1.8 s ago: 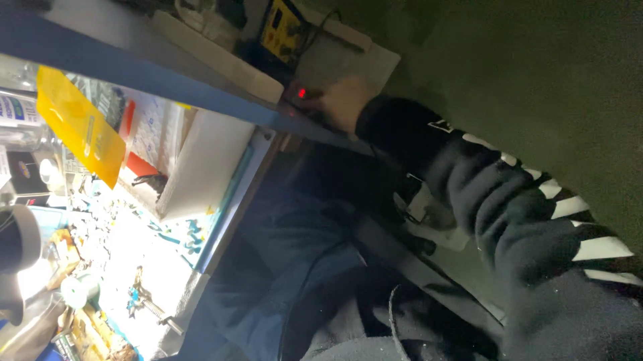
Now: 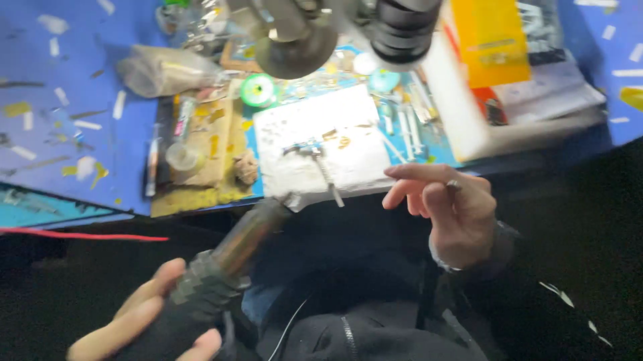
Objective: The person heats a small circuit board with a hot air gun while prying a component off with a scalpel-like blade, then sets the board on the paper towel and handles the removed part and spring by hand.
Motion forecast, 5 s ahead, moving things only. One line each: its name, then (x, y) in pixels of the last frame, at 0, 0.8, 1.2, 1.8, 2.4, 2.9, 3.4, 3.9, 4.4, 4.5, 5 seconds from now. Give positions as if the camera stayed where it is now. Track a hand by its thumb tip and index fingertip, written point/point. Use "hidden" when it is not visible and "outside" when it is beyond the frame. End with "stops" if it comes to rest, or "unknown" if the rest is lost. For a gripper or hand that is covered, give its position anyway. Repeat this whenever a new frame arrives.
black hot air gun: hidden (145, 336) (88, 353) (121, 320) (120, 338) (112, 343) (114, 341) (188, 331) (287, 323) (290, 322) (269, 298)
metal scalpel: (453, 187) (312, 126) (308, 126) (311, 133) (329, 127) (331, 130) (337, 130) (322, 148) (312, 161) hidden hidden
right hand: (442, 190)/(402, 168) (310, 95)/(279, 102) (310, 113)/(286, 95) (313, 125)/(290, 111) (334, 122)/(314, 104) (343, 123)/(320, 104) (349, 121)/(325, 103) unknown

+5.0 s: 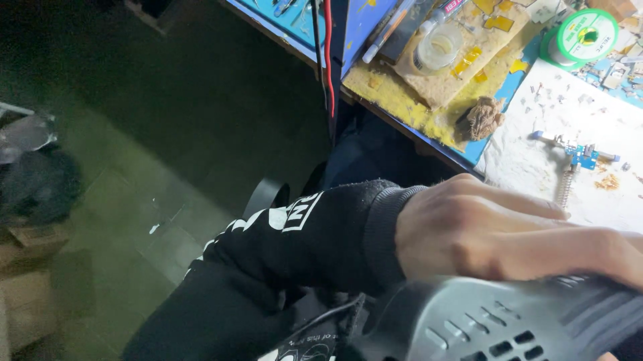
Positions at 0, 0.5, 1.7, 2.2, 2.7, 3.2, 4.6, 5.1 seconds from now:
black hot air gun: (588, 316) (570, 307) (541, 357) (483, 331) (454, 265) (458, 251) (472, 212) (550, 101)
left hand: (555, 290)/(594, 241) (569, 352)/(631, 275) (553, 331)/(637, 303) (554, 354)/outside (552, 338)/(582, 240) (511, 322)/(515, 205) (540, 271)/(523, 153) (577, 166)/(598, 61)
right hand: (541, 213)/(571, 228) (537, 213)/(559, 239) unknown

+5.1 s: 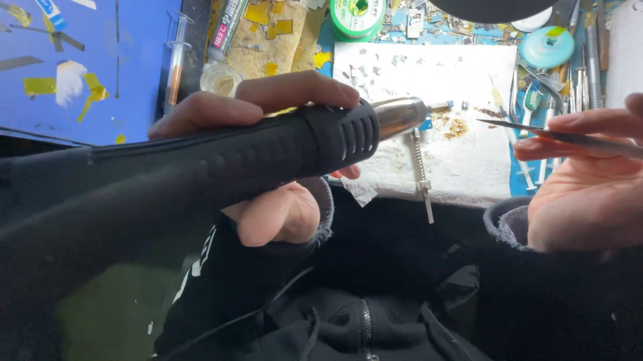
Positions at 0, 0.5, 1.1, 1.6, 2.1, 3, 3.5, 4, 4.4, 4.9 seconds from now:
black hot air gun: (186, 175) (225, 130) (255, 99) (234, 150) (261, 148) (286, 143) (280, 160) (288, 164) (291, 173) (283, 177)
metal scalpel: (588, 141) (522, 116) (524, 105) (518, 105) (515, 108) (511, 114) (510, 110) (512, 107) stops
left hand: (262, 225)/(247, 88) (260, 150)/(280, 91) (284, 123)/(280, 62) (298, 70)/(352, 104) (320, 122)/(325, 85) (365, 167)/(334, 76) (369, 172)/(338, 87) (371, 176)/(347, 89) (377, 172)/(340, 105) (371, 172)/(330, 111)
right hand: (589, 195)/(602, 132) (523, 119)/(522, 111) (555, 128)/(537, 103) (555, 121)/(532, 99) (551, 126)/(525, 107) (545, 133)/(510, 118) (548, 125)/(515, 109) (551, 122)/(517, 108) stops

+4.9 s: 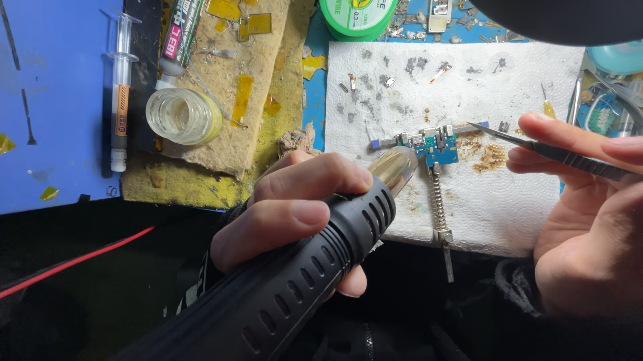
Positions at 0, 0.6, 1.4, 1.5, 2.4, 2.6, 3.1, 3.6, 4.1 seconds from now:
black hot air gun: (241, 321) (221, 296) (220, 267) (220, 266) (274, 293) (248, 281) (254, 275) (274, 265) (283, 267)
metal scalpel: (585, 163) (610, 179) (623, 179) (616, 178) (601, 171) (601, 171) (603, 169) (610, 171) (611, 174)
left hand: (373, 286)/(312, 208) (390, 284)/(351, 197) (291, 114)/(377, 155) (316, 121)/(381, 164) (355, 268)/(330, 110) (336, 258)/(317, 106) (338, 238)/(331, 106) (353, 177)/(376, 137) (371, 210)/(375, 116)
right hand: outside/(590, 158) outside/(626, 154) outside/(624, 149) outside/(623, 152) outside/(604, 146) outside/(605, 146) outside/(616, 147) outside/(625, 146) outside/(624, 150)

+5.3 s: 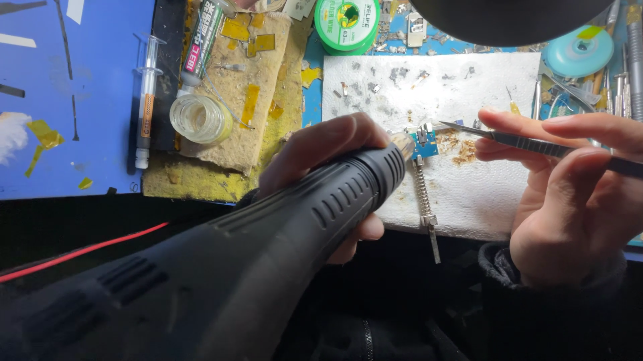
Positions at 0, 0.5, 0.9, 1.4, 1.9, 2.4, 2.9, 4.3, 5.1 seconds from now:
black hot air gun: (281, 233) (293, 235) (283, 235) (288, 237) (275, 235) (258, 239) (245, 234) (249, 227) (245, 241)
metal scalpel: (555, 149) (555, 149) (553, 148) (550, 148) (547, 148) (549, 148) (535, 160) (499, 209) (458, 215)
left hand: (337, 187)/(351, 130) (354, 198)/(357, 132) (349, 199)/(356, 134) (344, 205)/(353, 135) (336, 201)/(349, 132) (313, 212)/(329, 128) (285, 214)/(314, 121) (299, 217)/(294, 130) (287, 140)/(327, 125)
right hand: (600, 158)/(565, 129) (604, 159)/(562, 127) (601, 153)/(561, 127) (596, 147)/(553, 135) (593, 146)/(551, 127) (592, 146)/(554, 126) (524, 158)/(539, 125) (511, 211)/(475, 202) (457, 216)/(462, 208)

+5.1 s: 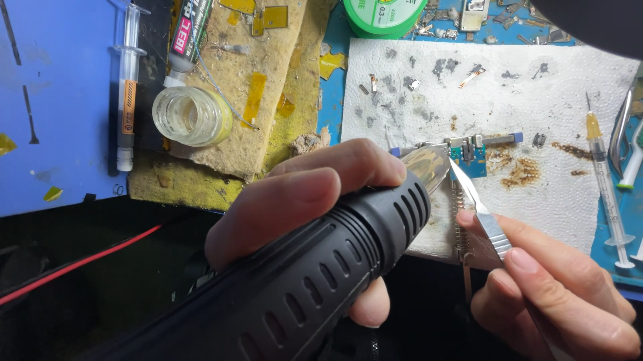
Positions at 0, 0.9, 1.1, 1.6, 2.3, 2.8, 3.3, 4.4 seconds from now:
black hot air gun: (246, 316) (262, 319) (234, 320) (244, 324) (244, 318) (253, 312) (245, 318) (248, 316)
left hand: (307, 176)/(360, 145) (309, 286)/(310, 172) (319, 306)/(305, 163) (360, 308)/(313, 173) (335, 289)/(301, 163) (331, 164)/(401, 212) (294, 254)/(304, 174) (307, 315)/(305, 161)
right hand: (505, 253)/(515, 247) (483, 255)/(521, 246) (483, 250)/(517, 244) (483, 253)/(515, 240) (484, 247)/(516, 243) (491, 242)/(520, 248) stops

